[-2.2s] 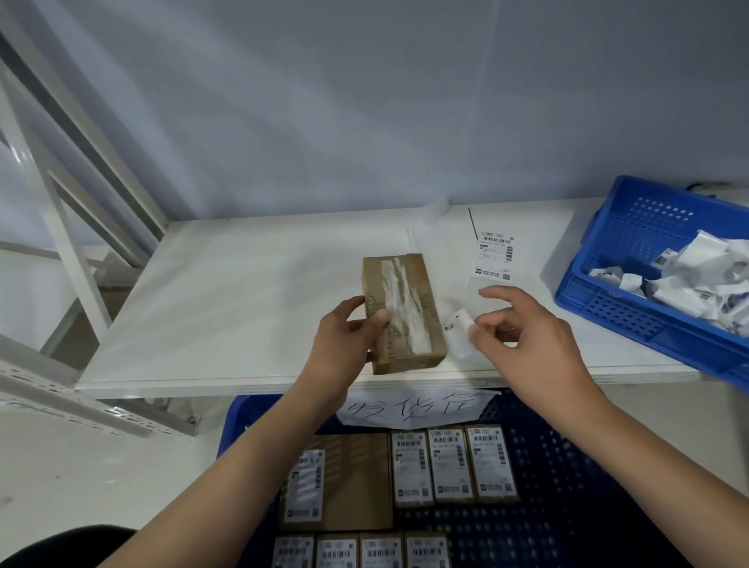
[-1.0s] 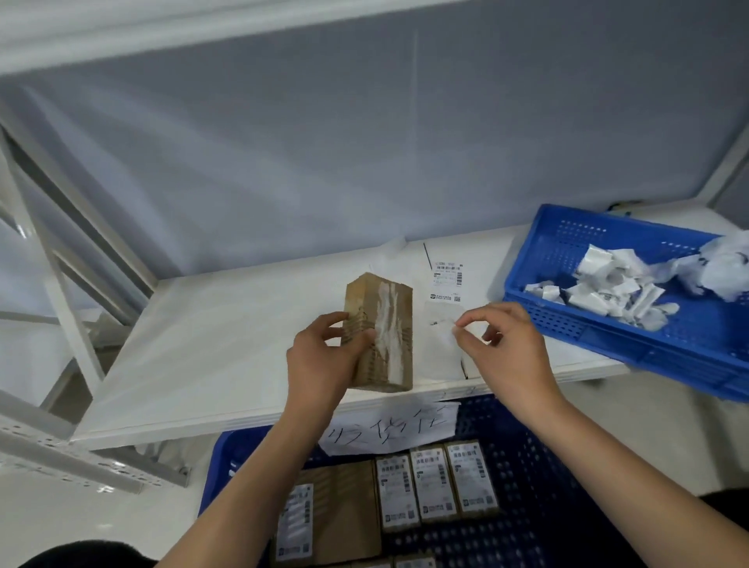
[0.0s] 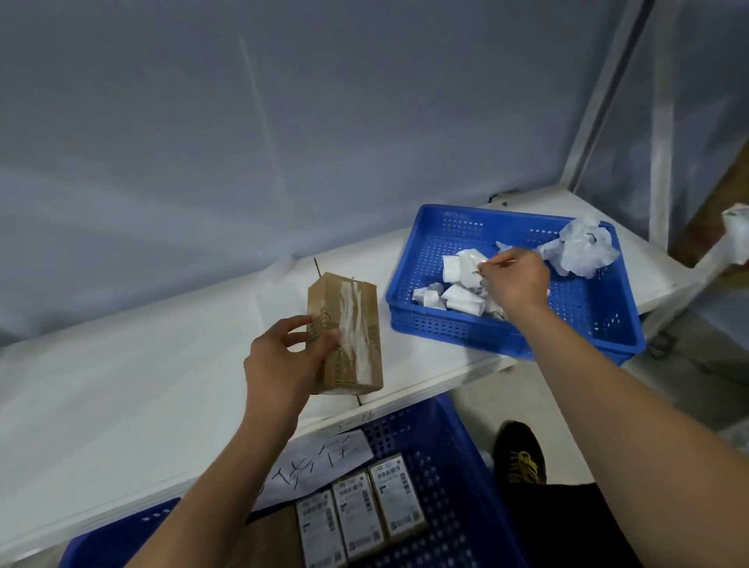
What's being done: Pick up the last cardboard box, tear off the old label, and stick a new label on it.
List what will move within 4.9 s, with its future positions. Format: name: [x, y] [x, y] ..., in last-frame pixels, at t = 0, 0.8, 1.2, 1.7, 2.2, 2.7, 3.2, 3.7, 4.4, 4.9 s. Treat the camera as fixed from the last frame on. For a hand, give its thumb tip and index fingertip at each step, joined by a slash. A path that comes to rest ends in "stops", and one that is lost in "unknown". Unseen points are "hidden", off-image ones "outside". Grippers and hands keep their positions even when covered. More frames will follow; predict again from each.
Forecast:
small cardboard box: [345, 334] [322, 329] [263, 376] [246, 395] [223, 413] [218, 419] [220, 420] [205, 399] stops
new white shipping label: [336, 297] [336, 297] [336, 297] [336, 297] [336, 297] [336, 297] [336, 297] [336, 297] [324, 303] [302, 284]
translucent label backing strip: [293, 299] [293, 299] [293, 299] [293, 299] [293, 299] [293, 299] [293, 299] [293, 299] [327, 359] [325, 352]
left hand: [332, 325]/[313, 311] [303, 326]/[292, 314] [235, 378]/[234, 367] [225, 397]/[229, 386] [205, 418]/[201, 399] [198, 420]/[196, 410] [184, 406]/[191, 406] [253, 347]/[260, 337] [297, 304]/[301, 313] [292, 306]/[292, 300]
right hand: [480, 264]/[483, 267] [420, 238]/[423, 250] [262, 317]/[278, 328] [244, 347]/[268, 348] [217, 372]/[233, 380] [222, 384]/[239, 394] [261, 347]/[252, 356] [339, 337]/[340, 330] [313, 325]/[302, 307] [314, 303]/[331, 274]

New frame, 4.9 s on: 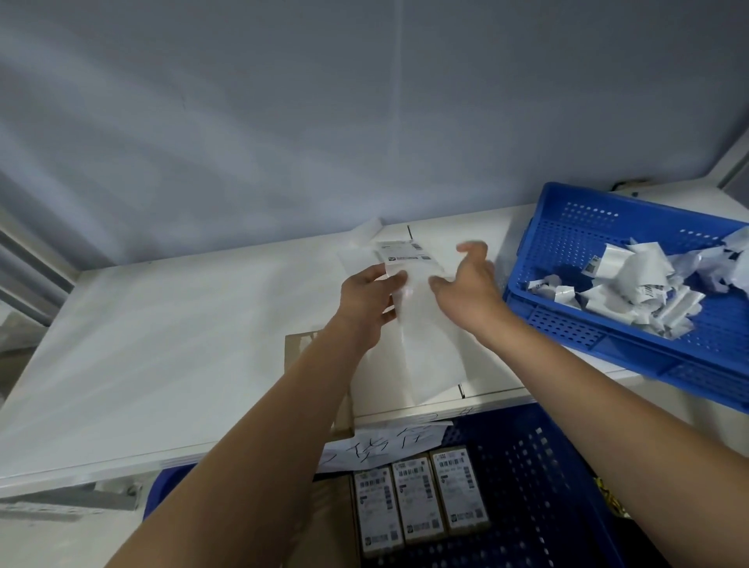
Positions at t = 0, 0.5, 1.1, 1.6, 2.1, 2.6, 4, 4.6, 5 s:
new white shipping label: [404, 254] [424, 252] [426, 270] [432, 272] [435, 273] [467, 231] [475, 203] [360, 243] [318, 288]
translucent label backing strip: [429, 334] [421, 339] [422, 342] [415, 342] [414, 341] [412, 324] [404, 344] [379, 310] [379, 310]
left hand: [408, 278]/[404, 271] [430, 277]/[435, 268] [432, 283]/[436, 275] [432, 284]/[435, 276] [432, 284]/[437, 272] [416, 286]/[415, 287] [395, 281]/[401, 280] [368, 263]/[380, 279] [327, 325]/[336, 335]
right hand: [432, 278]/[452, 248] [415, 266]/[418, 253] [422, 267]/[425, 264] [433, 264]/[429, 264] [434, 263]/[430, 264] [518, 199]/[509, 207] [517, 190]/[507, 194] [378, 266]/[380, 271] [336, 332]/[343, 321]

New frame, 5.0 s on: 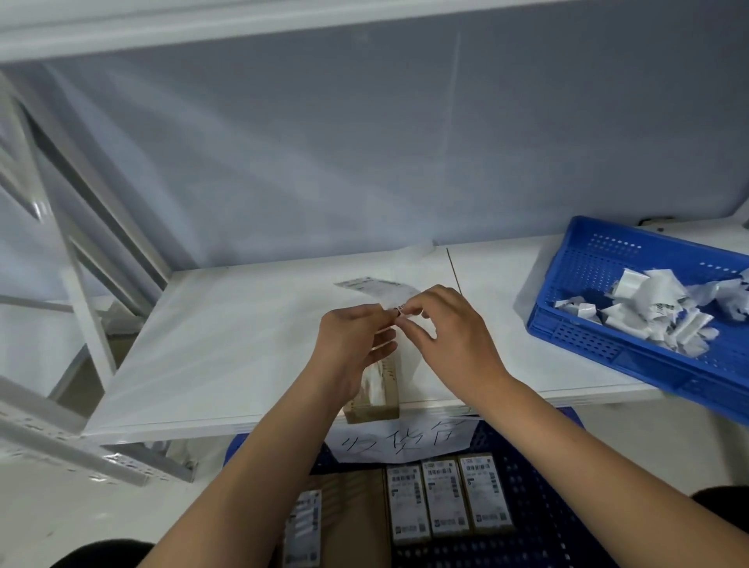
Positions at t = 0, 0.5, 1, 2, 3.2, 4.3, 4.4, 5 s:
new white shipping label: [379, 290] [350, 329] [390, 331] [397, 333] [373, 356] [369, 363] stops
left hand: [393, 314]/[400, 322] [348, 347]/[350, 357] [367, 359]/[377, 356] [363, 361]/[364, 361] [355, 385]/[352, 388] [351, 390]/[346, 393] stops
right hand: [400, 320]/[405, 312] [402, 356]/[396, 358] [415, 321]/[408, 330] [419, 319]/[415, 320] [395, 342]/[395, 334] [388, 348]/[391, 349] stops

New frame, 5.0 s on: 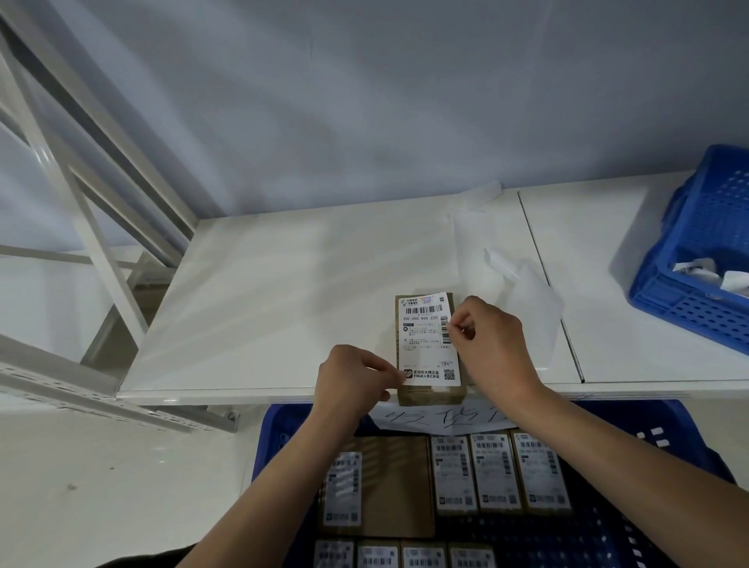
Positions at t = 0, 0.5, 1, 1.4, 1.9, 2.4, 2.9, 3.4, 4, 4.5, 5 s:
small cardboard box: [429, 348] [429, 348] [429, 348] [429, 348] [427, 348] [428, 347] [456, 325] [470, 349] [454, 359] [470, 337] [473, 345]
new white shipping label: [427, 340] [427, 340] [426, 341] [426, 342] [426, 342] [426, 341] [456, 322] [469, 349] [454, 359] [470, 337] [473, 345]
left hand: [405, 372]/[400, 374] [403, 374]/[399, 377] [404, 374]/[396, 377] [405, 376]/[395, 358] [406, 385]/[393, 341] [417, 361]/[403, 345] [451, 348]/[419, 319] [475, 342]/[452, 315] [441, 299]/[438, 329] [472, 345]/[452, 320] [479, 349]/[463, 319]
right hand: [452, 324]/[453, 327] [454, 325]/[454, 330] [452, 326]/[456, 330] [445, 324]/[457, 312] [431, 360]/[442, 329] [427, 366]/[427, 334] [455, 309]/[455, 302] [480, 298]/[475, 310] [464, 308]/[459, 322] [473, 291]/[474, 295] [485, 270]/[483, 286]

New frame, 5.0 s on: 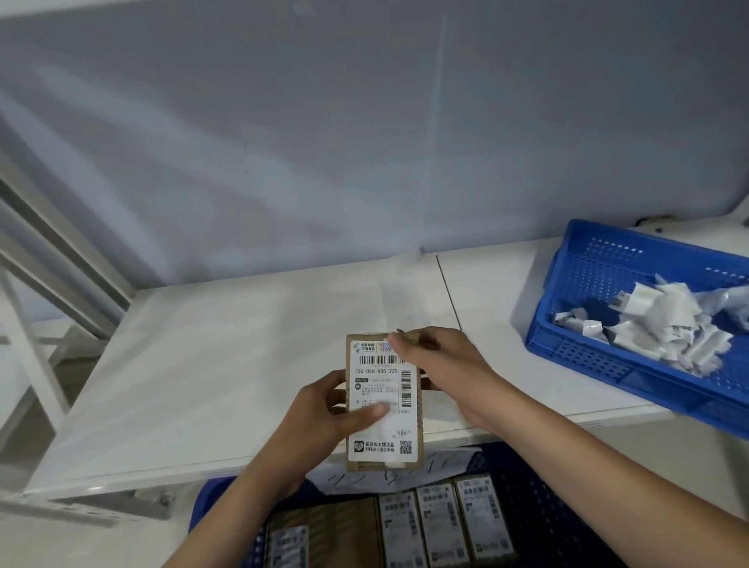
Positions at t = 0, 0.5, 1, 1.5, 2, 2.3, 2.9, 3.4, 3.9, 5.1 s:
small cardboard box: [384, 401] [379, 433] [363, 400] [354, 398] [372, 350] [384, 368] [397, 387] [400, 379] [372, 352] [417, 431]
new white shipping label: [384, 401] [379, 432] [363, 397] [354, 396] [371, 350] [384, 367] [397, 387] [399, 378] [373, 352] [417, 430]
left hand: [387, 404]/[377, 377] [363, 379]/[355, 378] [344, 361]/[342, 365] [341, 366]/[337, 368] [376, 403]/[364, 380] [379, 421]/[371, 397] [386, 444]/[382, 409] [389, 430]/[380, 395] [376, 407]/[358, 381] [411, 458]/[392, 425]
right hand: [388, 334]/[391, 346] [372, 364]/[371, 377] [357, 394]/[359, 391] [356, 434]/[356, 409] [369, 388]/[376, 365] [382, 363]/[386, 354] [402, 330]/[400, 345] [407, 326]/[408, 341] [379, 391]/[379, 375] [424, 437]/[435, 414]

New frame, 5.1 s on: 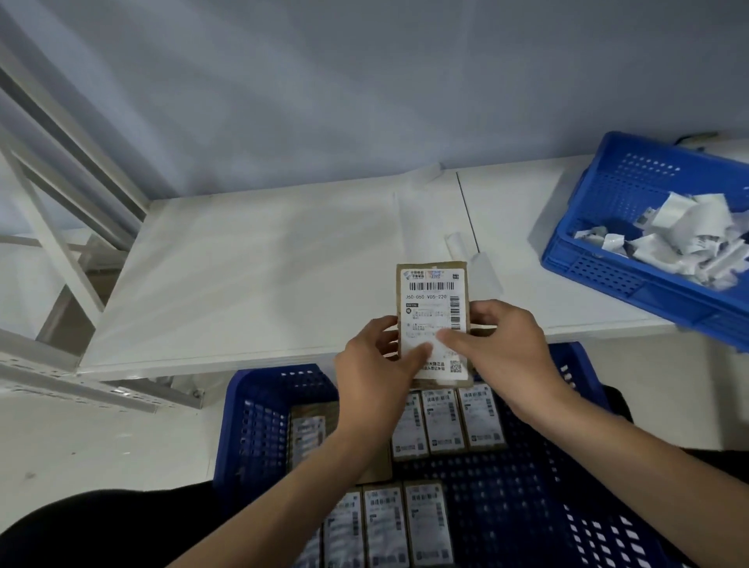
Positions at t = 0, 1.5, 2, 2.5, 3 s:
small cardboard box: [434, 324] [472, 513] [467, 513] stops
new white shipping label: [434, 323] [478, 512] [463, 510] stops
left hand: [427, 347]/[410, 320] [456, 522]/[454, 519] [428, 548]/[424, 490] [436, 545]/[414, 486] [437, 543]/[415, 485]
right hand: [440, 329]/[453, 309] [481, 520]/[479, 507] [467, 538]/[467, 471] [453, 549]/[464, 473] [452, 540]/[465, 473]

